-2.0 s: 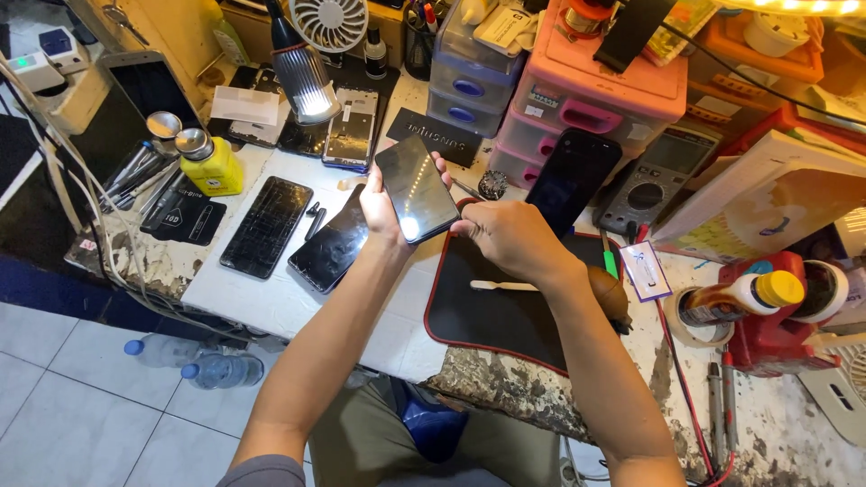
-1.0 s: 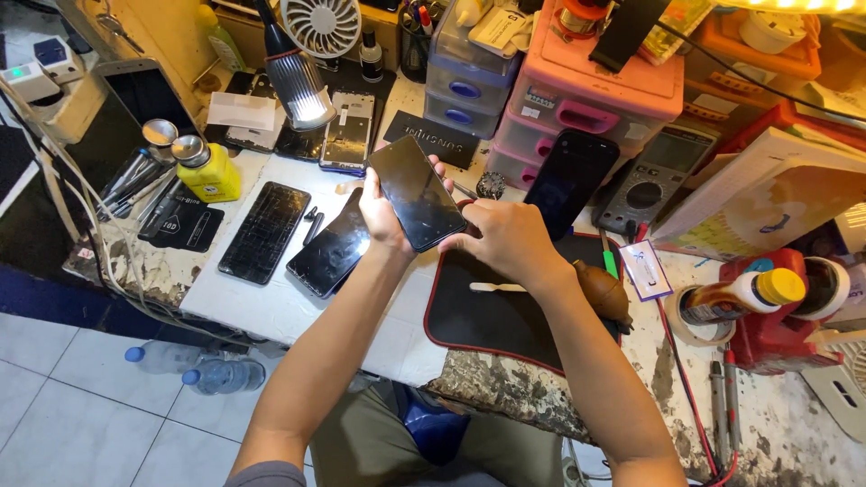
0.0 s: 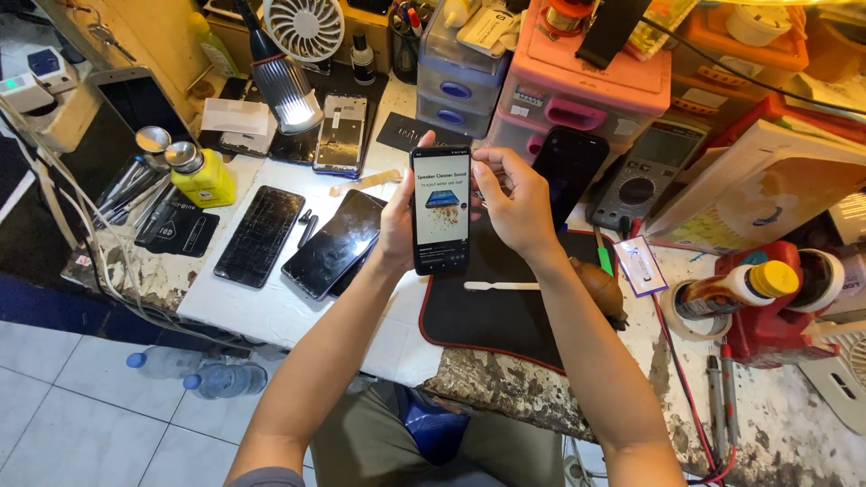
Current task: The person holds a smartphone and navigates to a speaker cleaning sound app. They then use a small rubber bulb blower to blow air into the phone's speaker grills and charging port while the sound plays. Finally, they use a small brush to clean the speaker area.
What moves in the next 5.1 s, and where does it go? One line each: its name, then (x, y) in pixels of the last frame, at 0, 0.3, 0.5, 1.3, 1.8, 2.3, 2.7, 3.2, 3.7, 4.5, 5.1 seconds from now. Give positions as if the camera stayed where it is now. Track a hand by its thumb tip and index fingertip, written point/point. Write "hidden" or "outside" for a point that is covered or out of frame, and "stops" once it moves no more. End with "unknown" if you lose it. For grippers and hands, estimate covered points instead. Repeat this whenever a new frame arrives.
black smartphone with lit screen: (441, 210) (442, 209) (440, 209) (404, 197) (412, 202) (415, 205) (415, 206) (414, 205) (414, 204) (415, 205) (422, 208)
left hand: (405, 170)/(427, 134) (406, 171)/(428, 133) (406, 171)/(428, 133) (361, 156)/(388, 132) (369, 162)/(397, 129) (374, 161)/(402, 132) (374, 163)/(403, 133) (374, 163)/(402, 135) (372, 161)/(400, 133) (373, 161)/(402, 133) (378, 161)/(409, 132)
right hand: (475, 168)/(468, 157) (474, 174)/(470, 157) (473, 177)/(471, 157) (464, 187)/(443, 186) (469, 186)/(448, 184) (468, 188)/(448, 191) (453, 194)/(438, 192) (453, 196)/(443, 189) (453, 197)/(443, 188) (452, 195)/(443, 189) (467, 183)/(456, 171)

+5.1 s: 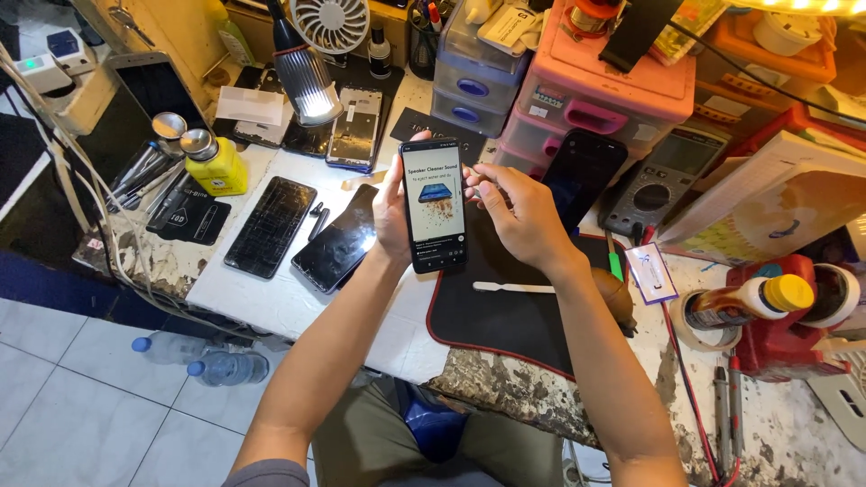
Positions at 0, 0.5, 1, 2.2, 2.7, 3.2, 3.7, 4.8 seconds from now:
black smartphone with lit screen: (434, 206) (439, 209) (441, 210) (436, 206) (436, 206) (425, 199) (415, 191) (414, 179)
left hand: (392, 157)/(424, 129) (399, 162)/(432, 134) (406, 165)/(438, 139) (399, 157)/(434, 130) (400, 158)/(435, 133) (381, 156)/(407, 127) (372, 149)/(399, 120) (365, 145)/(389, 111)
right hand: (481, 182)/(470, 170) (478, 185)/(475, 172) (487, 183)/(482, 148) (455, 227)/(434, 200) (452, 222)/(428, 201) (436, 246)/(449, 158) (465, 194)/(450, 164) (495, 176)/(441, 204)

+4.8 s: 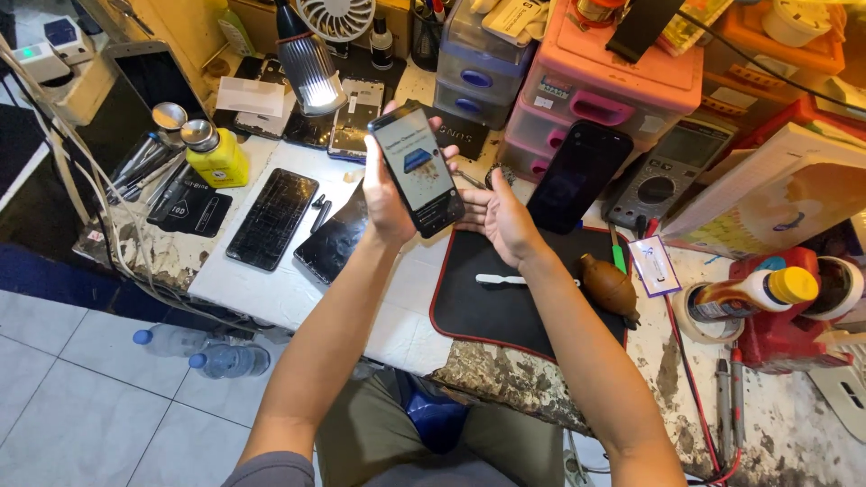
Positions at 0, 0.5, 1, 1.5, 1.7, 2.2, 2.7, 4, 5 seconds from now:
black smartphone with lit screen: (417, 170) (435, 187) (414, 177) (424, 177) (419, 171) (419, 174) (419, 173) (425, 179) (408, 157)
left hand: (368, 137)/(392, 102) (383, 145)/(434, 124) (358, 146)/(381, 148) (387, 143)/(416, 160) (387, 143)/(423, 156) (393, 145)/(429, 155) (396, 144)/(425, 153) (400, 151)/(431, 166) (343, 128)/(409, 113)
right hand: (499, 167)/(444, 196) (508, 172)/(455, 197) (459, 194)/(456, 170) (450, 183)/(456, 165) (445, 180)/(451, 161) (443, 183)/(451, 166) (445, 184)/(450, 168) (448, 180)/(458, 167) (451, 201)/(451, 177)

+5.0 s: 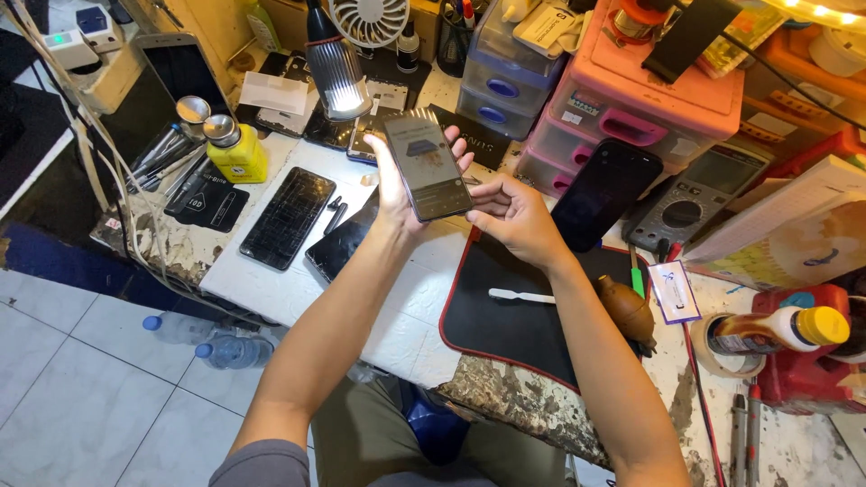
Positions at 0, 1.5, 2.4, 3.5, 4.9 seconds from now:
black smartphone with lit screen: (428, 166) (441, 168) (432, 166) (449, 177) (447, 180)
left hand: (365, 133)/(433, 121) (396, 151)/(471, 143) (388, 142)/(452, 131) (409, 144)/(439, 157) (410, 143)/(444, 155)
right hand: (469, 214)/(471, 190) (543, 177)/(482, 172) (539, 178)/(468, 187) (479, 189)/(480, 173) (497, 181)/(478, 175)

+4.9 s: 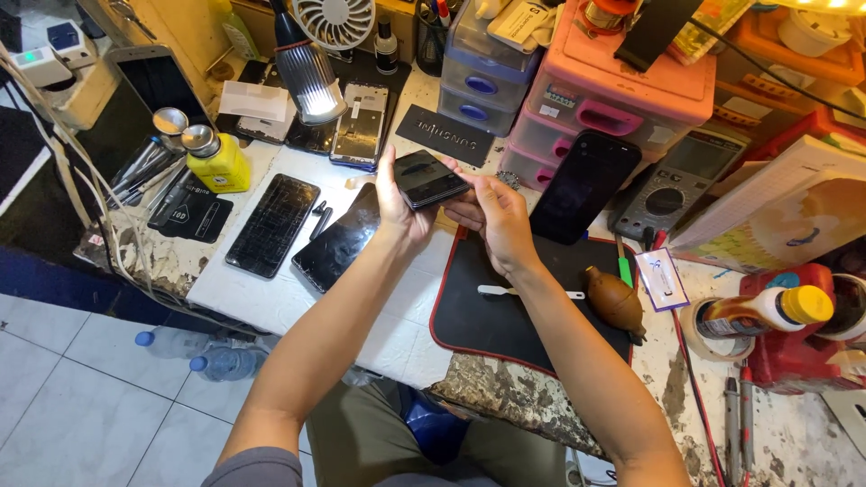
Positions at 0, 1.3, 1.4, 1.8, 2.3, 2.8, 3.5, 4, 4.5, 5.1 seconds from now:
black smartphone with lit screen: (429, 179) (427, 179) (427, 178) (423, 180) (416, 175) (372, 156) (373, 153) (431, 166) (428, 156) (454, 148)
left hand: (390, 143)/(426, 154) (388, 145)/(439, 159) (388, 146)/(440, 159) (388, 158)/(431, 158) (393, 156)/(431, 164) (370, 140)/(400, 150) (360, 133)/(398, 151) (404, 142)/(455, 140) (383, 133)/(429, 108) (415, 110)/(488, 111)
right hand: (478, 177)/(459, 173) (465, 185)/(456, 170) (466, 184)/(456, 169) (459, 188)/(453, 172) (447, 188)/(448, 173) (385, 155)/(390, 147) (391, 158)/(396, 148) (462, 204)/(466, 190) (485, 202)/(474, 202) (501, 208)/(489, 206)

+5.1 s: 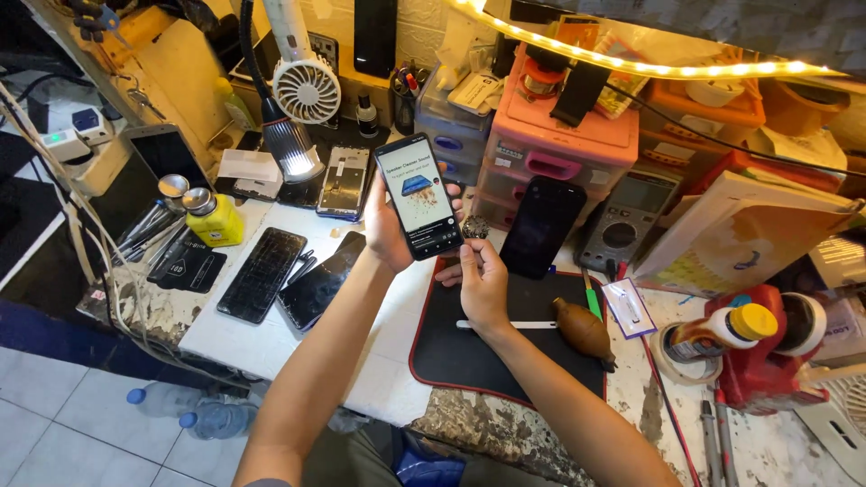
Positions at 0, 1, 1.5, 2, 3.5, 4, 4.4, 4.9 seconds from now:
black smartphone with lit screen: (419, 196) (450, 234) (463, 272) (449, 252) (481, 310) (498, 261) (457, 223) (459, 269)
brown rubber bulb blower: (582, 329) (582, 329) (582, 329) (582, 329) (368, 205) (402, 145) (391, 165) (391, 165)
left hand: (383, 167)/(447, 164) (415, 191)/(484, 198) (438, 205)/(484, 205) (413, 196)/(468, 184) (456, 225)/(471, 206) (382, 192)/(415, 180) (432, 210)/(476, 208) (436, 208)/(481, 211)
right hand: (468, 247)/(458, 247) (481, 287)/(474, 294) (483, 332)/(481, 335) (479, 302)/(469, 299) (382, 219)/(363, 196) (395, 147)/(399, 149) (424, 246)/(436, 251) (595, 328)/(608, 331)

